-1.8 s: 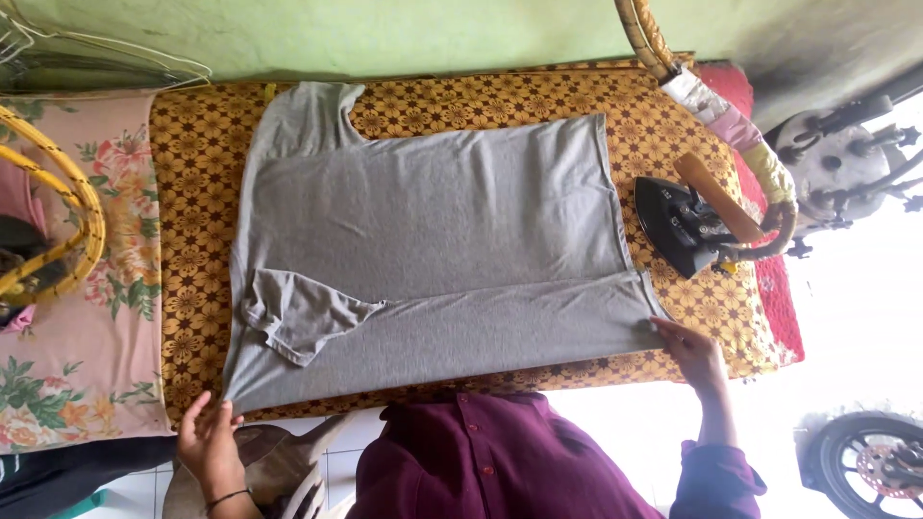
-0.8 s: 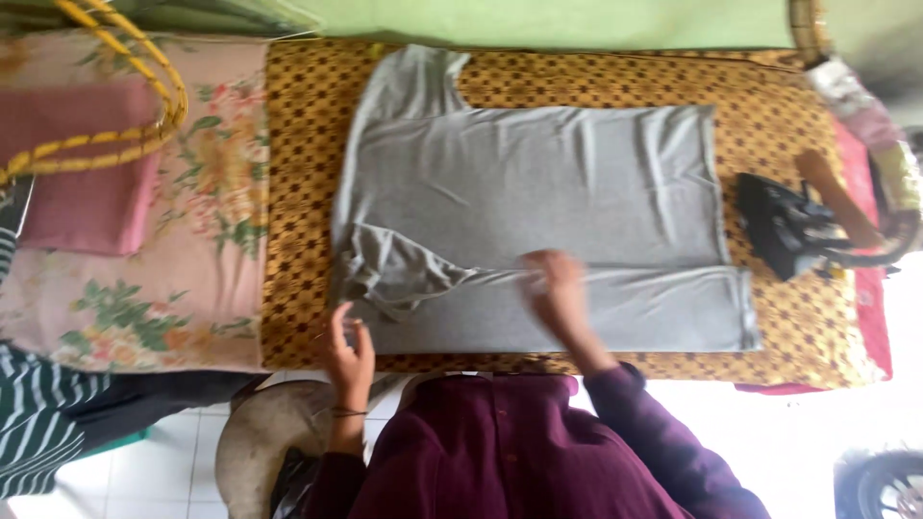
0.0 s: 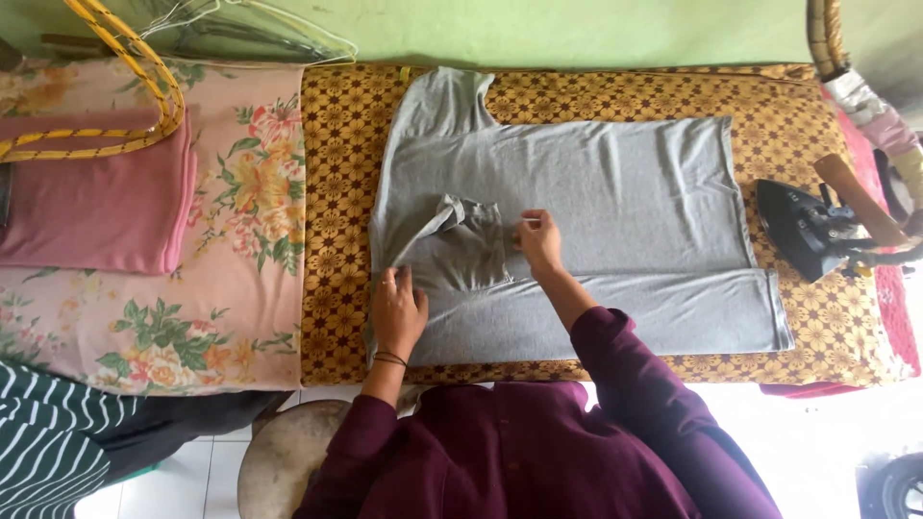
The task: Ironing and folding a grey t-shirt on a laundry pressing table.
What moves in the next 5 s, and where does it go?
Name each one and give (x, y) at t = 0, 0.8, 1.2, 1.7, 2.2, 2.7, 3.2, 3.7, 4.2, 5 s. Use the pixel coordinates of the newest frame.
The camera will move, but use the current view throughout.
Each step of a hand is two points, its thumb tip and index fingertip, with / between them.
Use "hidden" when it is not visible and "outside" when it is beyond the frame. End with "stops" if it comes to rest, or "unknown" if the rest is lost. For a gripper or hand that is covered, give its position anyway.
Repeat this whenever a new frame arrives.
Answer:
left hand: (416, 286)/(406, 265) (416, 212)/(386, 189) (398, 273)/(417, 291) (362, 280)/(384, 288) (375, 281)/(383, 278) (376, 278)/(380, 270) (414, 296)/(406, 268) (424, 294)/(407, 261) (416, 254)/(395, 223) (477, 144)/(489, 138)
right hand: (522, 219)/(523, 213) (504, 207)/(506, 201) (464, 221)/(471, 220) (494, 348)/(495, 345) (497, 283)/(496, 290) (499, 281)/(499, 288) (438, 331)/(438, 285) (672, 323)/(715, 287) (753, 242)/(784, 211) (704, 149)/(704, 140)

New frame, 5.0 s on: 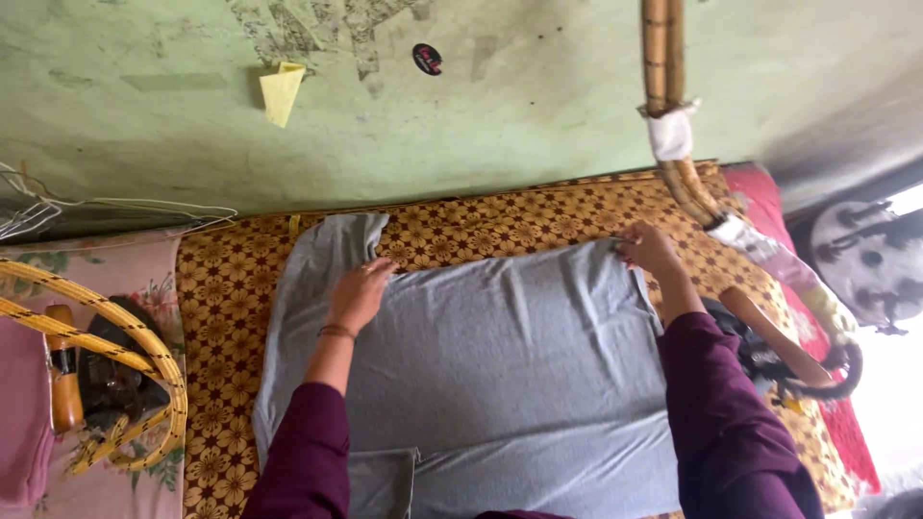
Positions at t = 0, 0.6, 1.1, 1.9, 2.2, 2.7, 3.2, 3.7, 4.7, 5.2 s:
black steam iron with wooden handle: (750, 349) (750, 349) (734, 355) (551, 330) (640, 254) (512, 262) (294, 344) (358, 380) outside outside
left hand: (377, 277)/(389, 268) (370, 337)/(346, 305) (296, 331)/(262, 305) (245, 500)/(241, 481) (220, 492)/(232, 489) (243, 507)/(255, 504) outside outside outside outside/(252, 518)
right hand: (620, 243)/(619, 232) (564, 314)/(578, 277) (764, 327)/(784, 292) (547, 318)/(560, 297) (665, 231)/(639, 215) (506, 256)/(531, 238) (254, 329)/(292, 312) (338, 356)/(376, 352) outside/(327, 518) outside/(408, 490)

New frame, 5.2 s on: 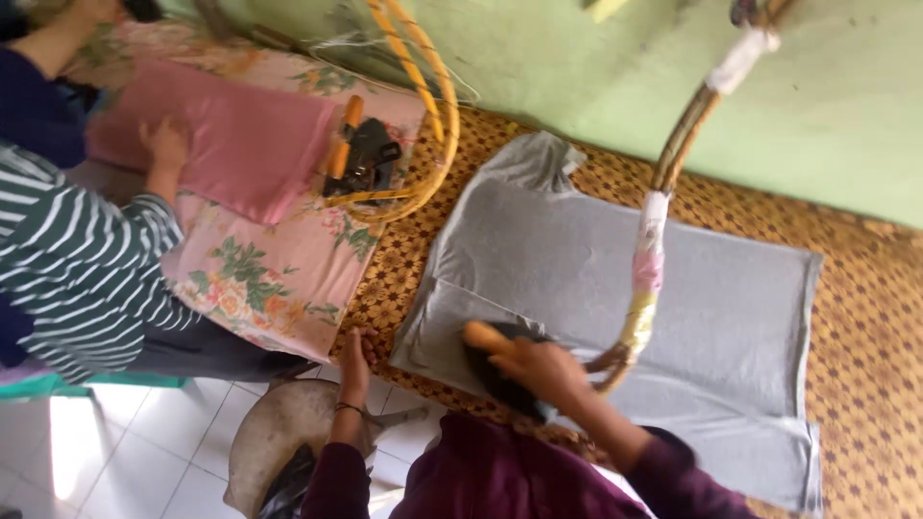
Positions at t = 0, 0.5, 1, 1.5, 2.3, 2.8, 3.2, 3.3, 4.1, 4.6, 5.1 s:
grey t-shirt: (606, 324) (606, 324) (606, 324) (606, 324) (606, 324) (606, 324) (609, 309) (610, 308) (618, 316) (605, 357) (600, 353)
black steam iron with wooden handle: (509, 369) (821, 455) (717, 429) (632, 343) (860, 329) (880, 317) stops
left hand: (353, 329)/(375, 336) (366, 326)/(380, 336) (439, 328)/(425, 316) (450, 336)/(428, 305) (486, 273)/(470, 245) (480, 197)/(453, 180) (476, 172)/(463, 179) (474, 173)/(468, 181) (478, 163)/(473, 169) (428, 252)/(421, 259) (421, 286)/(416, 287)
right hand: (496, 361)/(521, 356) (864, 454)/(873, 454) (745, 433)/(747, 439) (641, 326)/(651, 335) (902, 305)/(913, 327) (794, 254)/(806, 226) (775, 248)/(775, 231) (778, 249)/(779, 236) (802, 266)/(801, 267) (837, 375)/(832, 384) (815, 408)/(811, 409)

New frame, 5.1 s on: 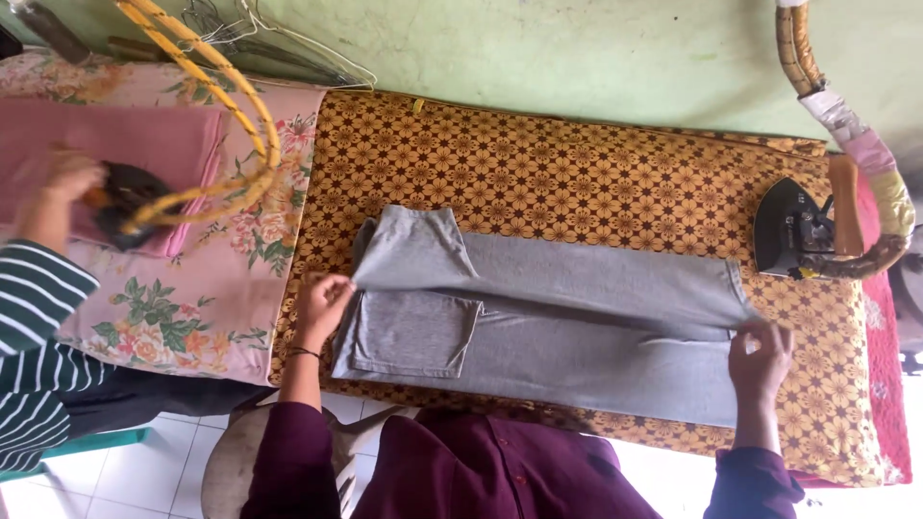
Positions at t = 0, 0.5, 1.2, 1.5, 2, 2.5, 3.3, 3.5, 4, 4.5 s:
grey t-shirt: (541, 317) (541, 314) (534, 321) (539, 322) (538, 324) (539, 322) (547, 313) (543, 306) (525, 303) (554, 303)
left hand: (353, 284)/(348, 287) (374, 282)/(357, 286) (382, 278)/(374, 281) (374, 292)/(364, 300) (365, 236)/(367, 239) (373, 241)/(369, 224) (439, 256)/(442, 251) (447, 267)/(453, 239) (376, 292)/(373, 273) (379, 229)/(376, 258)
right hand: (745, 330)/(742, 331) (491, 262)/(504, 259) (450, 263)/(461, 242) (461, 305)/(470, 301) (413, 310)/(418, 287) (396, 314)/(404, 273) (459, 270)/(469, 262) (459, 270)/(461, 260) (462, 296)/(460, 282) (485, 239)/(485, 245)

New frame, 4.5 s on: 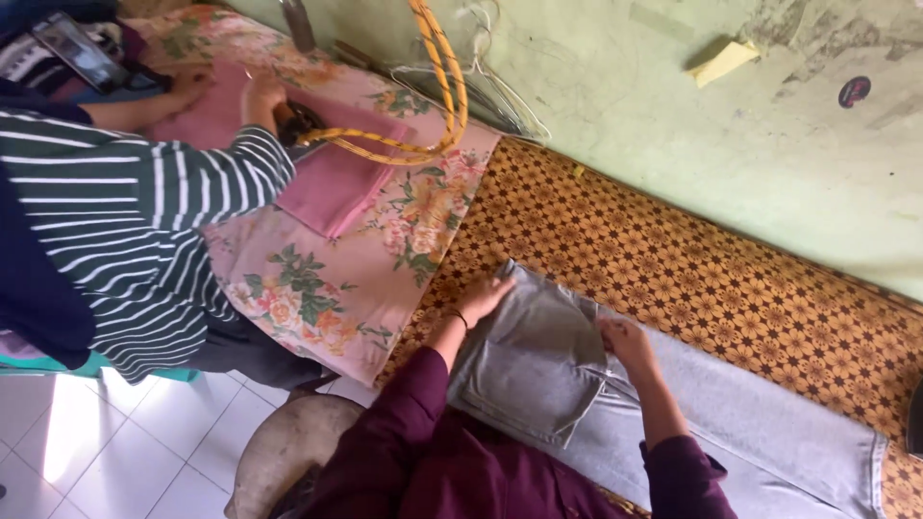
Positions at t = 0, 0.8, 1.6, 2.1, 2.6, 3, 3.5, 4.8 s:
grey t-shirt: (663, 411) (658, 417) (674, 429) stops
black steam iron with wooden handle: (916, 418) (916, 418) (916, 418) (916, 418) (916, 418) (916, 418) outside (615, 327)
left hand: (513, 274)/(498, 299) (494, 302)/(484, 298) (533, 360)/(524, 311) (644, 419)/(650, 375) (692, 462)/(686, 414) (760, 497)/(748, 443) (744, 485)/(722, 433) outside/(505, 516)
right hand: (605, 320)/(600, 325) (578, 331)/(598, 325) (523, 384)/(546, 342) (708, 414)/(744, 390) (815, 433)/(849, 408) (830, 490)/(862, 458) outside (636, 311)/(625, 294)

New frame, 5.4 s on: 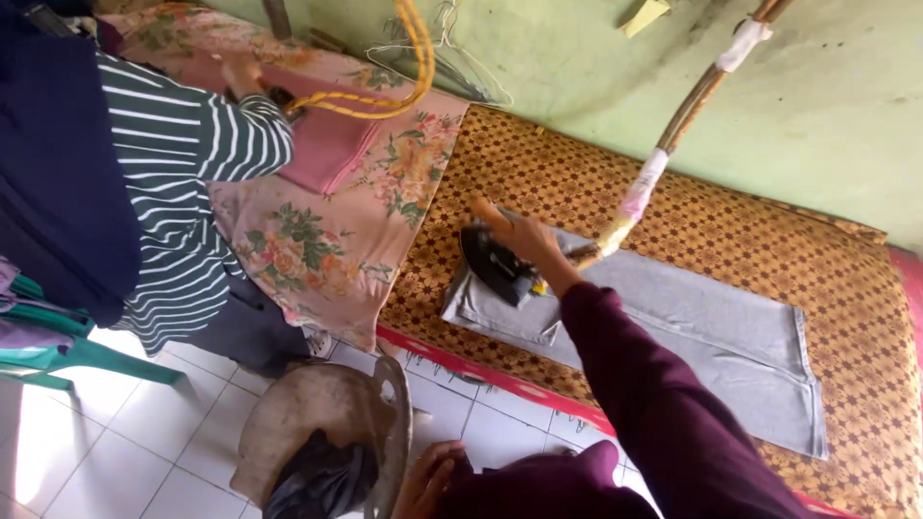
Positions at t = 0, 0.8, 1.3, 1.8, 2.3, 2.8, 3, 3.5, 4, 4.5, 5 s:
grey t-shirt: (637, 329) (637, 329) (637, 329) (637, 329) (637, 329) (637, 329) (637, 329) (612, 335) (552, 277) (515, 283) (515, 303)
black steam iron with wooden handle: (498, 259) (538, 278) (511, 235) (642, 312) (796, 372) (829, 333) stops
left hand: (448, 466)/(458, 452) (391, 453)/(402, 436) (424, 456)/(432, 444) (457, 402)/(469, 399) (612, 376)/(618, 375) (682, 387)/(678, 348) (684, 385)/(677, 343) (644, 356)/(640, 334) (495, 225)/(512, 222) (463, 203)/(485, 196) (432, 238)/(450, 225)
right hand: (493, 235)/(498, 212) (537, 243)/(556, 250) (515, 196)/(526, 205) (655, 277)/(671, 284) (835, 339)/(849, 352) (859, 318)/(870, 295) (793, 369)/(816, 368) (771, 375)/(755, 375) (546, 244)/(544, 228) (548, 323)/(579, 296) (566, 292)/(599, 272)

